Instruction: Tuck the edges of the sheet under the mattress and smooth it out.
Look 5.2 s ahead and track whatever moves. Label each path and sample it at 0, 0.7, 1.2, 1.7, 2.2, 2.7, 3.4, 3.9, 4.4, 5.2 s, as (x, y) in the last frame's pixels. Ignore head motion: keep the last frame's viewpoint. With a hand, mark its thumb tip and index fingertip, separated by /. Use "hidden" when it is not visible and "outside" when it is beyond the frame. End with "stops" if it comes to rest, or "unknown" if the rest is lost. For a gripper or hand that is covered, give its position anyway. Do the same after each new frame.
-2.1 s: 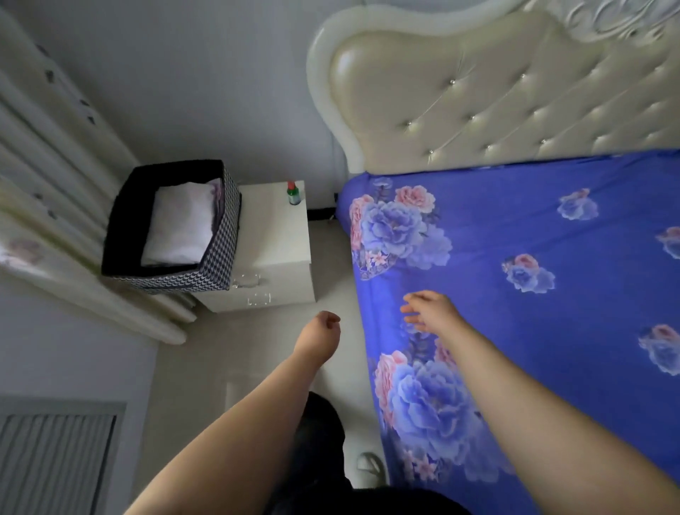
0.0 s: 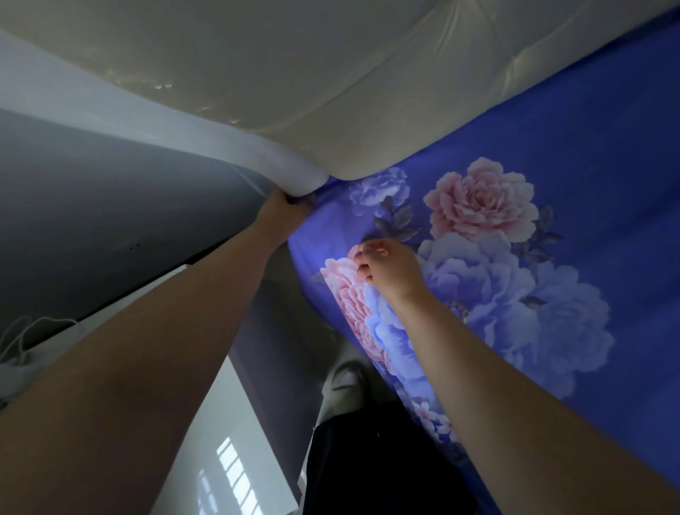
blue floral bed sheet: (542, 255) (518, 239) (498, 238) (565, 241) (547, 260) (558, 262) outside stops
left hand: (308, 205)/(301, 202) (300, 222)/(298, 220) (336, 247)/(353, 248) (414, 189)/(379, 199) (329, 203)/(357, 228) (372, 231)/(356, 193) (426, 363)/(432, 328) outside unknown
right hand: (360, 251)/(355, 252) (341, 258)/(324, 229) (341, 239)/(343, 195) (436, 235)/(450, 233) (378, 279)/(386, 244) (435, 266)/(432, 240) (457, 431)/(452, 425) outside unknown

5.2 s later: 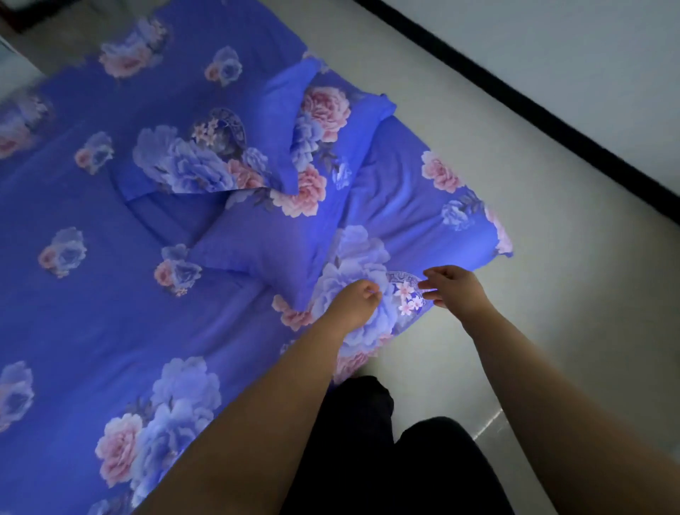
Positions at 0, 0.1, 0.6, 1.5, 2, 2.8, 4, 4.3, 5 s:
blue floral bed sheet: (138, 287) (138, 287) (138, 287) (422, 189) (426, 186) (452, 213) (167, 89) stops
left hand: (374, 296)/(376, 298) (390, 267)/(391, 270) (465, 203)/(458, 203) (498, 199)/(491, 195) (498, 220)/(483, 223) (488, 215)/(482, 222) (541, 135)/(538, 136) (551, 102)/(544, 104) outside
right hand: (429, 274)/(423, 275) (448, 251)/(442, 253) (529, 200)/(522, 206) (506, 237)/(500, 246) (518, 235)/(509, 249) (470, 211)/(469, 207) (589, 122)/(588, 125) (634, 54)/(630, 61) outside

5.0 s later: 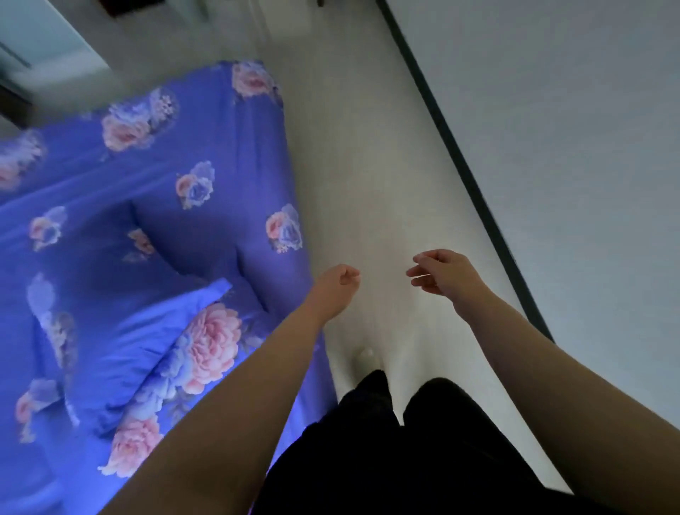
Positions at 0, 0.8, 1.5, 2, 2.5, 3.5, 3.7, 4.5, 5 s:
blue floral bed sheet: (138, 181) (138, 181) (138, 181) (138, 181) (138, 181) (226, 158) (231, 154) (235, 144) (235, 151)
left hand: (355, 281)/(355, 278) (272, 67)/(274, 74) (188, 13)/(192, 20) (195, 4)/(198, 11) (209, 25)/(210, 30) (243, 61)/(261, 71) (249, 61)/(262, 75) (265, 64)/(268, 61) (255, 61)/(246, 62)
right hand: (417, 259)/(413, 262) (303, 7)/(303, 7) outside outside (188, 20)/(188, 14) (208, 64)/(215, 67) (209, 62)/(216, 61) (226, 64)/(234, 66) (225, 63)/(247, 76)

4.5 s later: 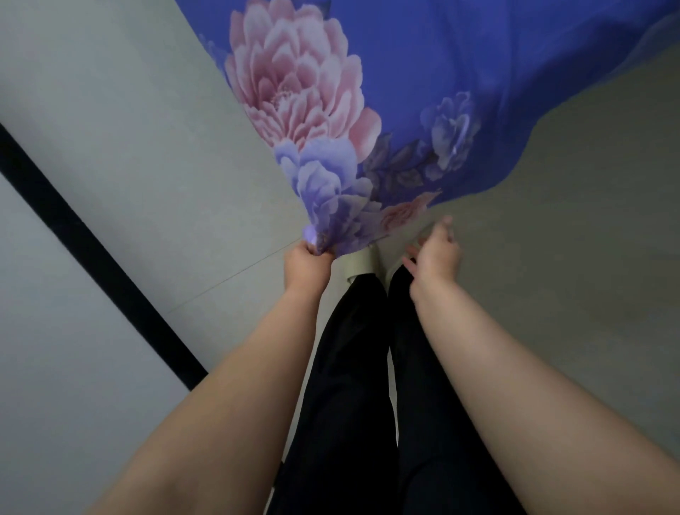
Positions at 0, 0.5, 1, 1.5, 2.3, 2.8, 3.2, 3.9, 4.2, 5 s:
blue floral bed sheet: (414, 74) (418, 71) (439, 22) (421, 42) outside outside outside outside outside hidden
left hand: (332, 251)/(321, 255) (272, 163)/(322, 176) (293, 96)/(320, 122) (296, 173)/(252, 132) (591, 21)/outside unknown
right hand: (445, 223)/(426, 231) (420, 183)/(344, 167) (353, 172)/(350, 173) (369, 209)/(403, 187) outside unknown

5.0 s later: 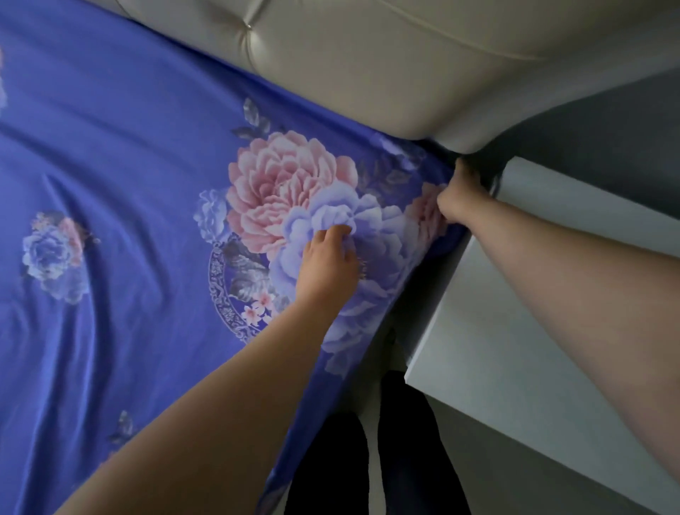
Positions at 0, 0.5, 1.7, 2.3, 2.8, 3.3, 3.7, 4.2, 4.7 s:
blue floral bed sheet: (181, 244) (199, 244) (176, 158) (173, 242) (161, 276) (156, 321) (151, 358) (83, 422) (60, 456)
left hand: (343, 249)/(345, 230) (373, 199)/(366, 179) (365, 188)/(344, 168) (302, 231)/(280, 205) (213, 319)/(182, 303) (273, 281)/(273, 260) (145, 469)/(125, 465) (112, 502)/(93, 496) (77, 500)/(80, 492)
right hand: (441, 193)/(463, 163) (497, 153)/(494, 168) (313, 239)/(328, 208) (414, 199)/(434, 209) (253, 272)/(243, 242) (321, 215)/(326, 182) (194, 448)/(174, 432) (169, 496)/(144, 499) (66, 465)/(66, 456)

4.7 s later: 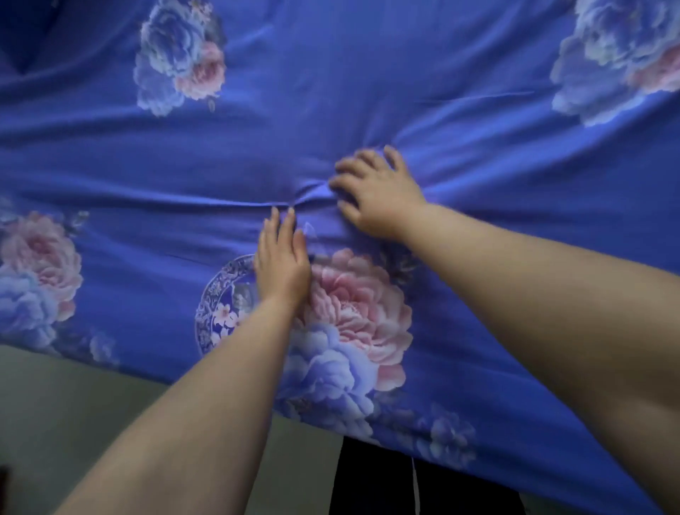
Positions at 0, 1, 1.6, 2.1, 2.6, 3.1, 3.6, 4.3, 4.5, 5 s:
blue floral bed sheet: (329, 191) (322, 231) (473, 253) (534, 274) (634, 291) (576, 287) (249, 222) (57, 212) (34, 211) outside
left hand: (298, 240)/(293, 226) (302, 247)/(290, 216) (420, 265)/(420, 223) (576, 460)/(608, 450) outside (464, 336)/(477, 298) (199, 360)/(180, 333) (49, 286)/(40, 263) (24, 307)/(21, 294) outside
right hand: (338, 216)/(332, 198) (318, 296)/(328, 292) (462, 322)/(460, 290) outside outside (670, 360)/outside (226, 418)/(230, 391) (41, 337)/(54, 336) (80, 160)/(102, 129) (12, 191)/(10, 171)

